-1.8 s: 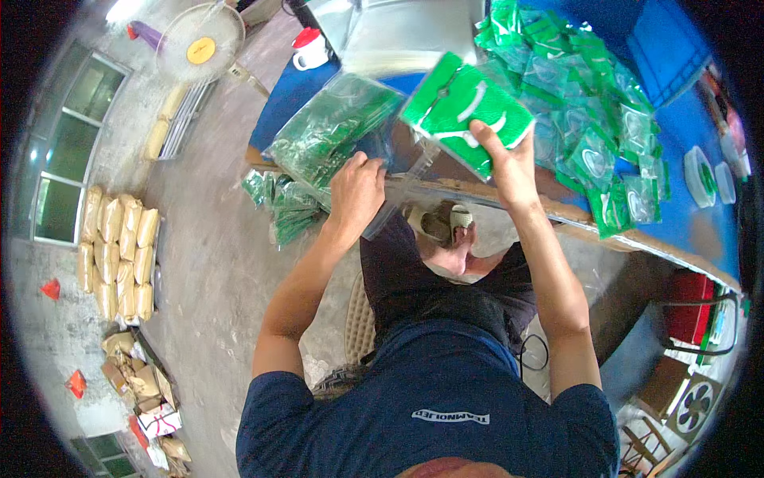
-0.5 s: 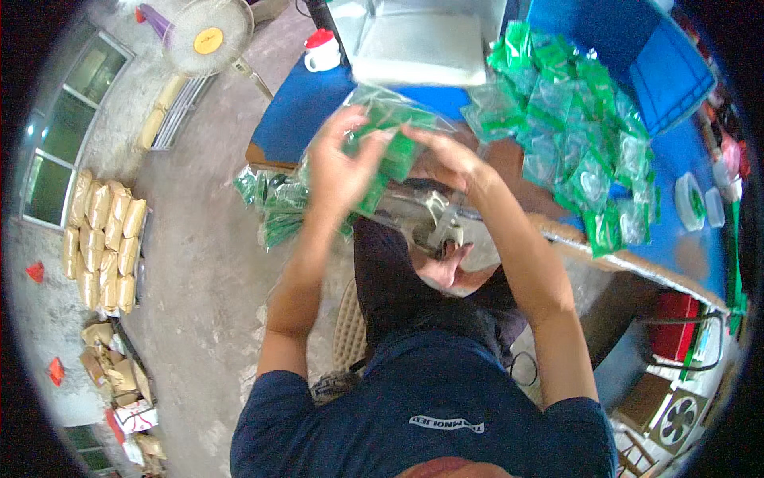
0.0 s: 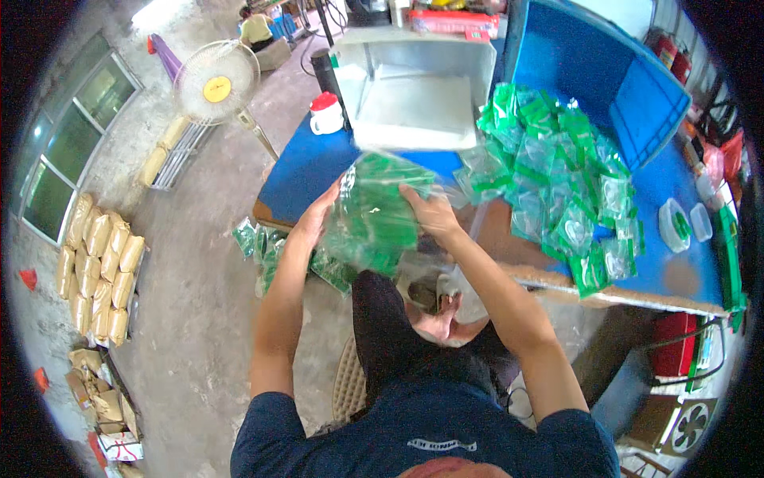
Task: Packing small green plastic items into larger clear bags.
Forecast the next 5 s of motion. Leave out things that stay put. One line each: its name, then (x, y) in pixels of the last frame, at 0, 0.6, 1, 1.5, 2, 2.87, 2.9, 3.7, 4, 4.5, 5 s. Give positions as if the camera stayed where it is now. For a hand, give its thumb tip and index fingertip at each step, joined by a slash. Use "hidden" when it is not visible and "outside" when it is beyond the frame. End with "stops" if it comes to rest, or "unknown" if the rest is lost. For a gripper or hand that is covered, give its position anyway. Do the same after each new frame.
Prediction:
large clear bag of green packets: (376, 213) (394, 209) (390, 210) (393, 211) (392, 211) (414, 209) (410, 208) (406, 216) (402, 212) (404, 214) (409, 212)
left hand: (335, 186)/(341, 171) (359, 194)/(361, 180) (329, 238)/(325, 201) (337, 227)/(313, 193) (336, 227)/(323, 193) (370, 210)/(366, 166) (373, 203)/(369, 157) (379, 305)/(366, 297) (371, 300)/(360, 295) (394, 304)/(385, 299) (400, 318)/(399, 319)
right hand: (398, 185)/(413, 179) (406, 216)/(437, 188) (408, 240)/(426, 198) (409, 239)/(434, 205) (407, 244)/(434, 203) (395, 264)/(394, 254) (393, 272)/(390, 261) (375, 260)/(366, 245) (380, 272)/(370, 255) (381, 241)/(378, 238) (396, 236)/(382, 230)

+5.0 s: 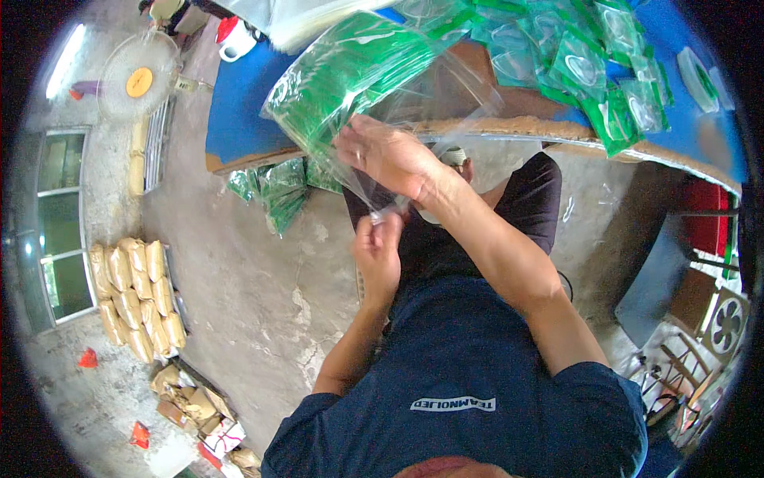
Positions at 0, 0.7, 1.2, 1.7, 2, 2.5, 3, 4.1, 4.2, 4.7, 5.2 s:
large clear bag of green packets: (364, 86) (370, 71) (380, 74) (379, 84) (381, 77) (387, 65) (386, 68) (373, 77) (375, 76) (380, 84) (391, 78)
thin adhesive backing strip: hidden hidden hidden hidden hidden hidden hidden (379, 174) (380, 175) (484, 194) hidden
left hand: (393, 216)/(393, 216) (313, 54)/(315, 70) (333, 63)/(331, 67) (338, 76)/(329, 67) (368, 57)/(361, 33) (405, 85)/(395, 38) (340, 60)/(342, 15) (328, 207)/(315, 202) (326, 206)/(313, 198) (316, 69)/(289, 64) (330, 75)/(301, 55)
right hand: (354, 120)/(339, 118) (370, 95)/(361, 89) (365, 99)/(346, 95) (410, 93)/(415, 90) (432, 85)/(433, 84) (396, 103)/(410, 76) (397, 228)/(388, 213) (340, 203)/(343, 191) (344, 203)/(346, 193) (521, 224)/(522, 212) (561, 161)/(561, 154)

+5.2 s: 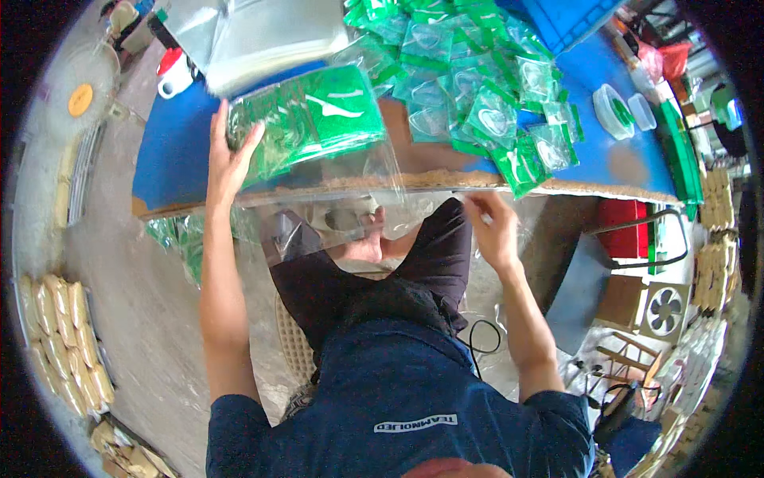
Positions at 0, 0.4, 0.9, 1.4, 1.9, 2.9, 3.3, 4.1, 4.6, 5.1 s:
large clear bag of green packets: (310, 131) (305, 138) (302, 141) (242, 75) (256, 109) (247, 154) (267, 174) (285, 202) (290, 246) (177, 254)
left hand: (254, 126)/(229, 102) (238, 233)/(245, 214) (252, 232)/(252, 228) (102, 86)/(113, 79) (145, 111)/(158, 98) (147, 200)/(161, 203) (183, 203)/(196, 221) (255, 219)/(222, 228) (243, 244)/(270, 224) (191, 283)/(205, 267)
right hand: (468, 204)/(468, 198) (418, 191)/(404, 181) (418, 182)/(410, 173) outside (359, 4)/(357, 11) (331, 85)/(335, 111) (337, 133)/(345, 150) (284, 169)/(341, 94) (269, 238)/(272, 164) (356, 248)/(353, 227)

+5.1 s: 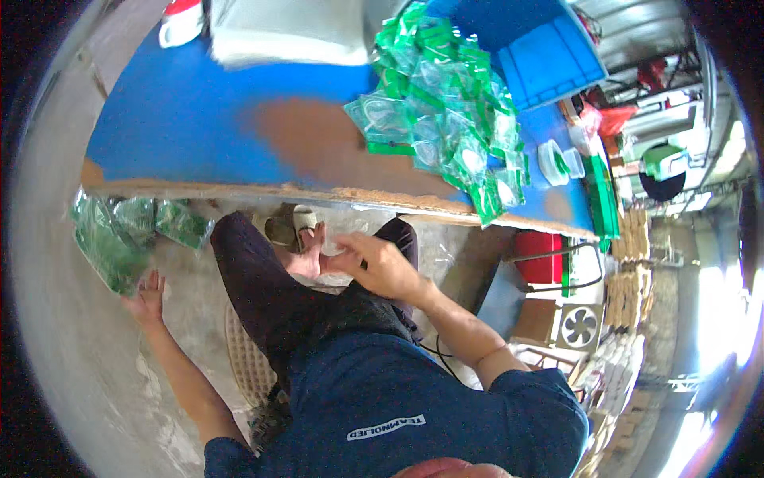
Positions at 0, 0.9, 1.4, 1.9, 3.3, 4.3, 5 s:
large clear bag of green packets: (110, 251) (146, 252) stops
stack of green packets: hidden (296, 193) (306, 198) (306, 191) (342, 199) (328, 195) (315, 204)
small green and clear packet: (384, 122) (384, 122) (342, 178) hidden hidden hidden hidden
left hand: (124, 289)/(140, 270) (315, 200)/(316, 190) (310, 222)/(292, 205) (314, 217)/(305, 203) (342, 225)/(332, 205) (327, 225)/(316, 201) (317, 233)/(310, 207)
right hand: (347, 260)/(343, 239) (334, 173)/(337, 175) (377, 165)/(386, 146) (395, 140)/(411, 123) (423, 152)/(433, 143) (405, 133)/(404, 135) (374, 186)/(377, 166)

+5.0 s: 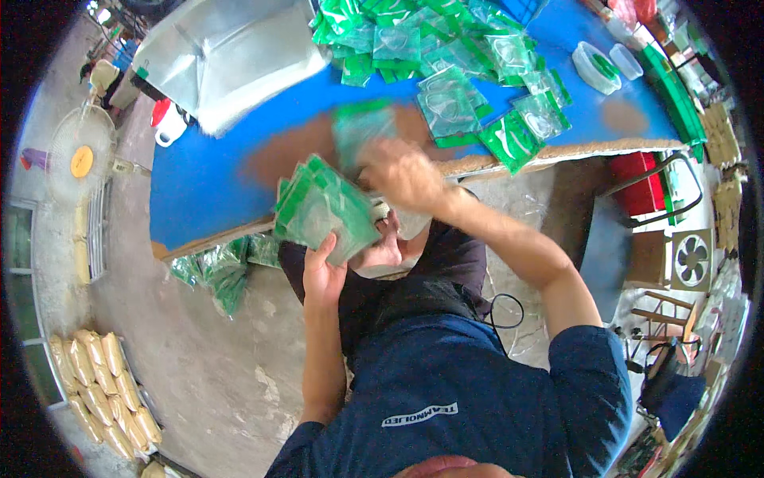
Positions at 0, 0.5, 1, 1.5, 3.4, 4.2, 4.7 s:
stack of green packets: (325, 212) (325, 202) (330, 204) (339, 208) (334, 222) (290, 234) (273, 236)
small green and clear packet: (363, 134) (352, 162) hidden hidden hidden hidden hidden
left hand: (330, 237)/(326, 214) (333, 231)/(324, 209) (332, 237)/(330, 215) (339, 245)/(338, 222) (334, 258)/(334, 229) (299, 267)/(296, 242) (286, 261)/(278, 240)
right hand: (367, 176)/(364, 156) (356, 199)/(370, 191) (353, 186)/(362, 186) (394, 168)/(400, 147) (437, 74)/(455, 49) (295, 132)/(322, 107) (321, 214)/(303, 200)

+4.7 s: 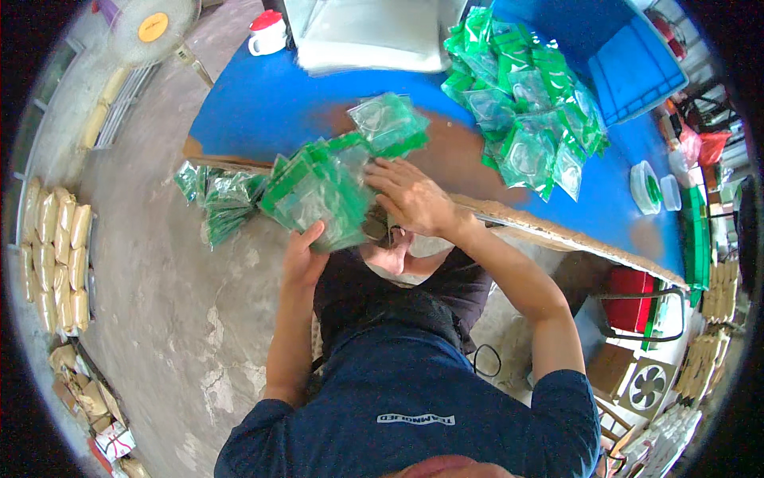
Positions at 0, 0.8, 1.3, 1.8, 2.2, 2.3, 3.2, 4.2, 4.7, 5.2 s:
stack of green packets: (316, 195) (292, 193) (344, 187) (351, 194) (339, 205) (339, 196) (331, 201) (366, 217) (391, 210) (402, 207)
small green and clear packet: (389, 124) (377, 130) (390, 130) (372, 169) hidden hidden hidden hidden hidden hidden
small green and clear packet: hidden hidden hidden (489, 112) (444, 135) (400, 159) hidden hidden hidden hidden
small green and clear packet: hidden hidden hidden hidden hidden hidden hidden (451, 179) (425, 194) hidden
small green and clear packet: hidden hidden hidden hidden hidden hidden hidden hidden (525, 151) (445, 173)
left hand: (320, 224)/(317, 201) (291, 227)/(295, 205) (341, 214)/(352, 194) (349, 223)/(356, 203) (335, 237)/(336, 210) (337, 232)/(337, 200) (310, 229)/(336, 207) (347, 248)/(365, 224) (360, 241)/(371, 219) (391, 237)/(392, 211)
right hand: (381, 197)/(369, 176) (376, 134)/(377, 117) (411, 130)/(395, 113) (392, 181)/(390, 168) (420, 155)/(431, 145) (399, 180)/(400, 182) (447, 113)/(421, 106) (455, 204)/(446, 186) (507, 159)/(516, 140) (459, 212)/(450, 200)

